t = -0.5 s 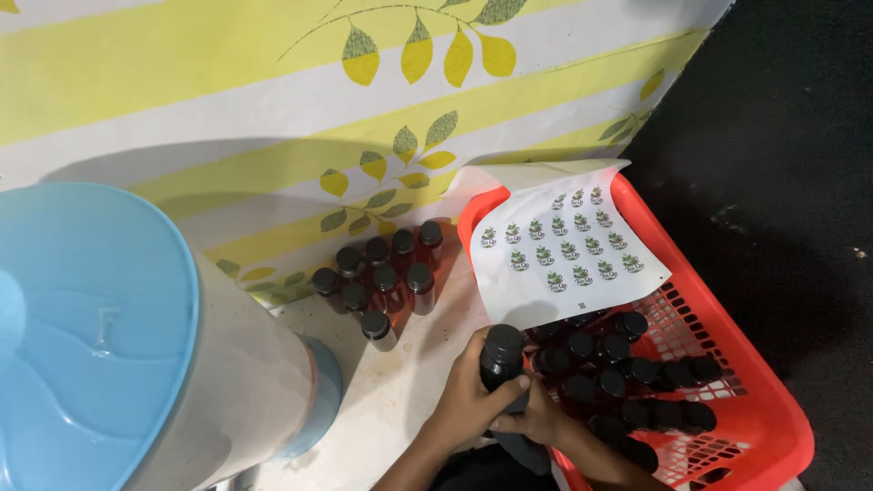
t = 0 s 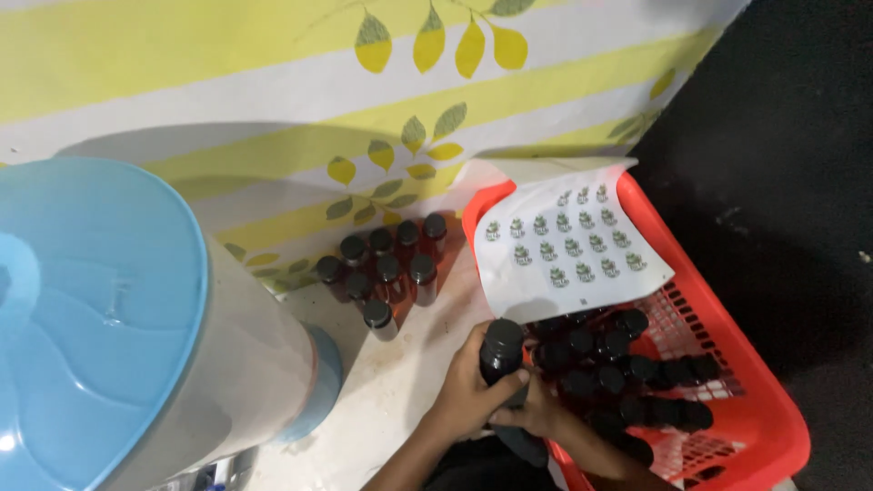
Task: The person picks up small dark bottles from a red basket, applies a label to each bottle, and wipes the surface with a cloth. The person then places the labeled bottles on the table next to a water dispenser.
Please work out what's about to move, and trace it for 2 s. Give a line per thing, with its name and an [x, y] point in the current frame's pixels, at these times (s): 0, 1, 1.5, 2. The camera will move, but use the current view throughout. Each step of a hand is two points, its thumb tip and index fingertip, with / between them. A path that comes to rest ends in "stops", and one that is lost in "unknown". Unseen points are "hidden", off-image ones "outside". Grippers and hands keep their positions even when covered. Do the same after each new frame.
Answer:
right hand: [488, 414]/[486, 369] [489, 439]/[484, 381] [490, 410]/[488, 355] [488, 410]/[484, 358]

